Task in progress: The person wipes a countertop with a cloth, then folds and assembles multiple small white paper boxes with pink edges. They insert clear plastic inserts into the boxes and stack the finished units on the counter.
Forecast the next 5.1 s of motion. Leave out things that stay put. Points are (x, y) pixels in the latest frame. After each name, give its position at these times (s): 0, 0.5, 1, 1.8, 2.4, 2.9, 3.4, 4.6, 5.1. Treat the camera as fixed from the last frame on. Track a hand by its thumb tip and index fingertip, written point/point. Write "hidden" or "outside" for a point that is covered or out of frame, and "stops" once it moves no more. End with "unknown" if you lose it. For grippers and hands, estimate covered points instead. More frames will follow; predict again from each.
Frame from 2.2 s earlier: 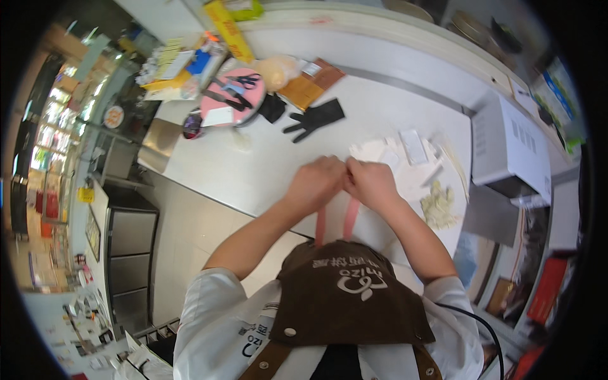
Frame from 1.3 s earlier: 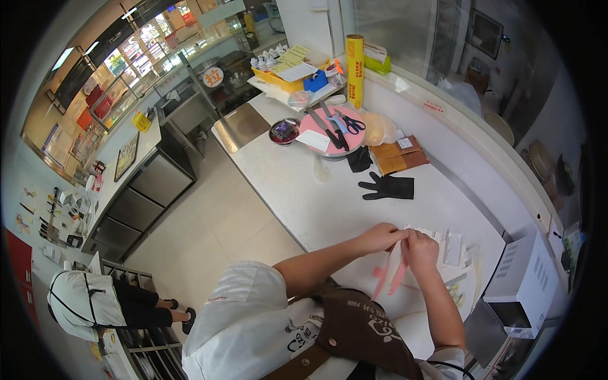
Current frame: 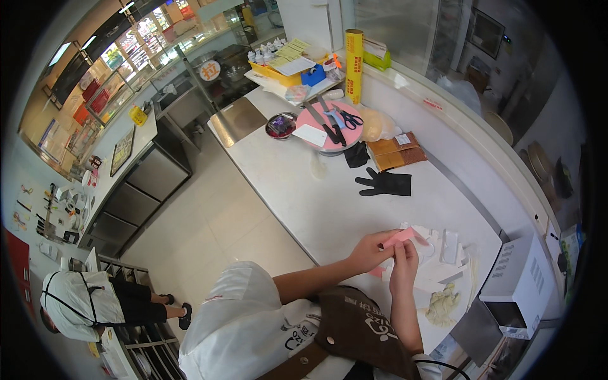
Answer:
small pink-edged paper box: (400, 241) (394, 240) (385, 237) (375, 269) (372, 273) (372, 273) (370, 277) stops
left hand: (395, 247)/(403, 231) (389, 251)/(395, 232) (365, 250)/(372, 243) (365, 259)/(368, 239) (374, 253)/(384, 245) (372, 250)/(379, 245) (375, 254)/(375, 253) (375, 258)/(375, 256) (378, 261)/(383, 257)
right hand: (398, 242)/(394, 237) (395, 244)/(391, 237) (364, 271)/(365, 264) (391, 271)/(404, 252) (388, 268)/(395, 251) (387, 270)/(394, 252) (390, 265)/(390, 259) (388, 264)/(389, 260) (387, 266)/(391, 264)

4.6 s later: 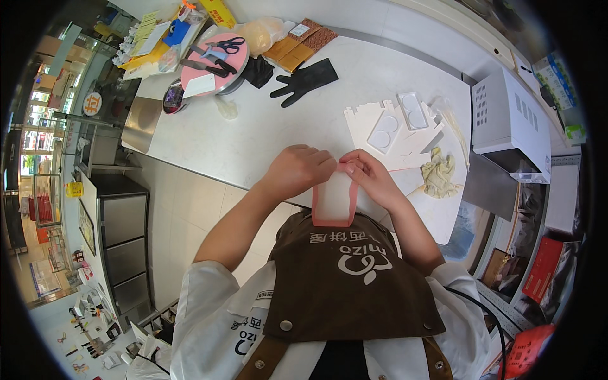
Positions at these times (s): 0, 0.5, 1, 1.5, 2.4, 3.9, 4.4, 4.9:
small pink-edged paper box: (334, 197) (336, 195) (335, 190) (332, 186) (301, 183) (322, 200) (321, 197) (313, 201)
clear plastic two-cup insert: (384, 132) (384, 132) (384, 132) (384, 132) (384, 132) (384, 132) (381, 137) (326, 183)
left hand: (324, 169)/(322, 168) (332, 170)/(335, 162) (331, 153)/(329, 156) (328, 150)/(327, 152) (283, 159)/(293, 158) (315, 187)/(314, 186) (309, 187)/(310, 184) (314, 182)/(314, 183)
right hand: (344, 169)/(343, 162) (345, 170)/(349, 165) (341, 159)/(348, 158) (336, 155)/(342, 152) (307, 167)/(311, 166) (339, 197)/(335, 195) (385, 144)/(368, 129) (329, 201)/(315, 165)

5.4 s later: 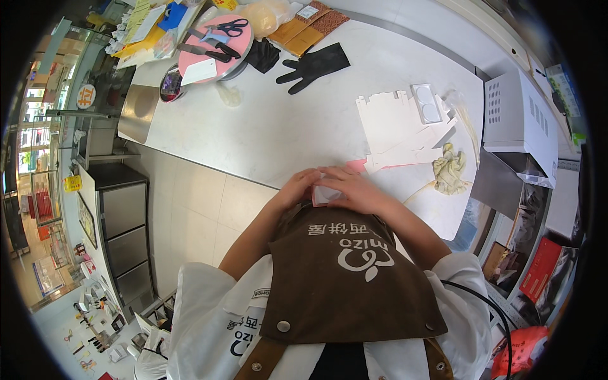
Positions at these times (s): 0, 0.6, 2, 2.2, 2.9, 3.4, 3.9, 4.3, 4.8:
small pink-edged paper box: (325, 193) (330, 191) (329, 194) (329, 194) (333, 192) (337, 161) (333, 166) stops
clear plastic two-cup insert: (328, 190) (332, 188) (329, 193) (329, 193) (334, 195) (337, 161) (333, 166) stops
left hand: (314, 170)/(325, 175) (319, 182)/(328, 175) (328, 191)/(329, 183) (327, 191)/(329, 182) (327, 187)/(332, 173) (316, 168)/(320, 163) (324, 176)/(321, 164) (326, 181)/(318, 144) (327, 187)/(330, 151)
right hand: (331, 202)/(316, 183) (335, 202)/(334, 187) (331, 186)/(325, 180) (328, 186)/(324, 181) (328, 182)/(325, 169) (359, 161)/(360, 156) (344, 176)/(344, 155) (347, 170)/(346, 160) (346, 193)/(351, 147)

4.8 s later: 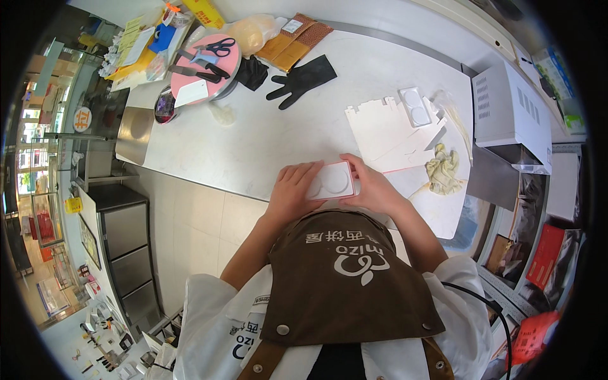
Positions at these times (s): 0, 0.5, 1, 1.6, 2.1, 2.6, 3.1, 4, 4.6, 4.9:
small pink-edged paper box: (327, 181) (333, 177) (340, 179) (301, 158) (292, 147) stops
clear plastic two-cup insert: (327, 181) (333, 179) (338, 182) (300, 158) (293, 149) stops
large white and pink box blank: (384, 134) (384, 134) (384, 134) (384, 134) (384, 137) (391, 139) (381, 139) (386, 145) (377, 163) (351, 159)
left hand: (322, 198)/(322, 163) (315, 193)/(321, 160) (316, 191)/(325, 161) (306, 174)/(284, 151) (341, 171)/(335, 157) (361, 145)/(353, 143) (357, 135)/(354, 138) (358, 159)/(357, 165) (356, 185)/(361, 171) (337, 169)/(343, 159)
right hand: (341, 203)/(342, 158) (343, 209)/(349, 151) (356, 182)/(348, 159) (344, 189)/(344, 175) (405, 157)/(404, 151) (401, 162)/(404, 142) (396, 129)/(398, 125) (399, 140)/(395, 131) (378, 152)/(367, 147) (364, 152)/(370, 146)

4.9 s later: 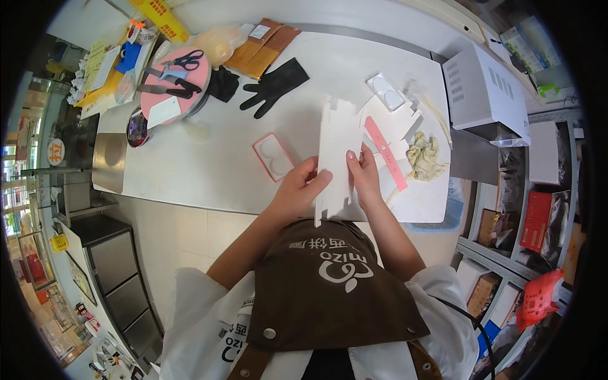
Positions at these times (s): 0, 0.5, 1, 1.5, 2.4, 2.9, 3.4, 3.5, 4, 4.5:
large white and pink box blank: (338, 161) (323, 167) (323, 181) (340, 188) (341, 142) (371, 146) (376, 168) (372, 170) (383, 176) (381, 178)
left hand: (325, 173)/(329, 162) (324, 188)/(323, 175) (323, 184)/(326, 178) (336, 196)/(334, 186) (286, 144)/(284, 142) (314, 156)/(306, 153) (299, 182)/(319, 161) (286, 185)/(321, 165) (342, 182)/(343, 178) (365, 211)/(364, 195)
right hand: (347, 151)/(351, 145) (321, 169)/(323, 175) (328, 176)/(326, 179) (335, 183)/(335, 187) (369, 169)/(368, 162) (396, 144)/(382, 139) (407, 160)/(389, 155) (407, 162)/(389, 155) (409, 170)/(391, 157) (394, 164)/(390, 137)

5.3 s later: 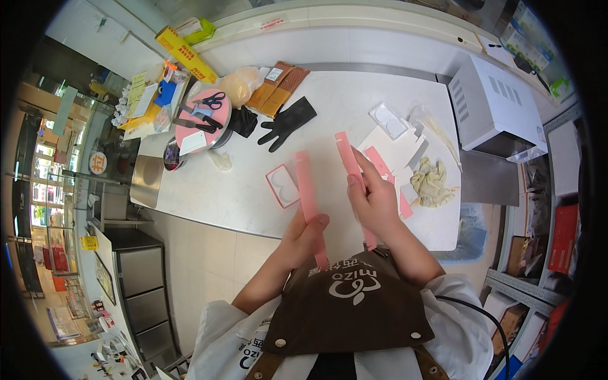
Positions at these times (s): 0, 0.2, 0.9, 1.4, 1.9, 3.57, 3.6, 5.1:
large white and pink box blank: (333, 198) (340, 200) (322, 199) (331, 197) (324, 202) (326, 217) (326, 218) (337, 213)
left hand: (322, 214)/(327, 192) (334, 218)/(329, 179) (318, 206)/(320, 174) (330, 212)/(325, 173) (306, 179)/(298, 154) (317, 202)/(324, 190) (317, 200)/(323, 187) (314, 199)/(322, 185)
right hand: (351, 180)/(352, 154) (351, 178)/(353, 147) (332, 193)/(331, 157) (341, 168)/(343, 138) (342, 190)/(344, 151) (341, 201)/(331, 172) (340, 199)/(331, 171) (353, 194)/(346, 182)

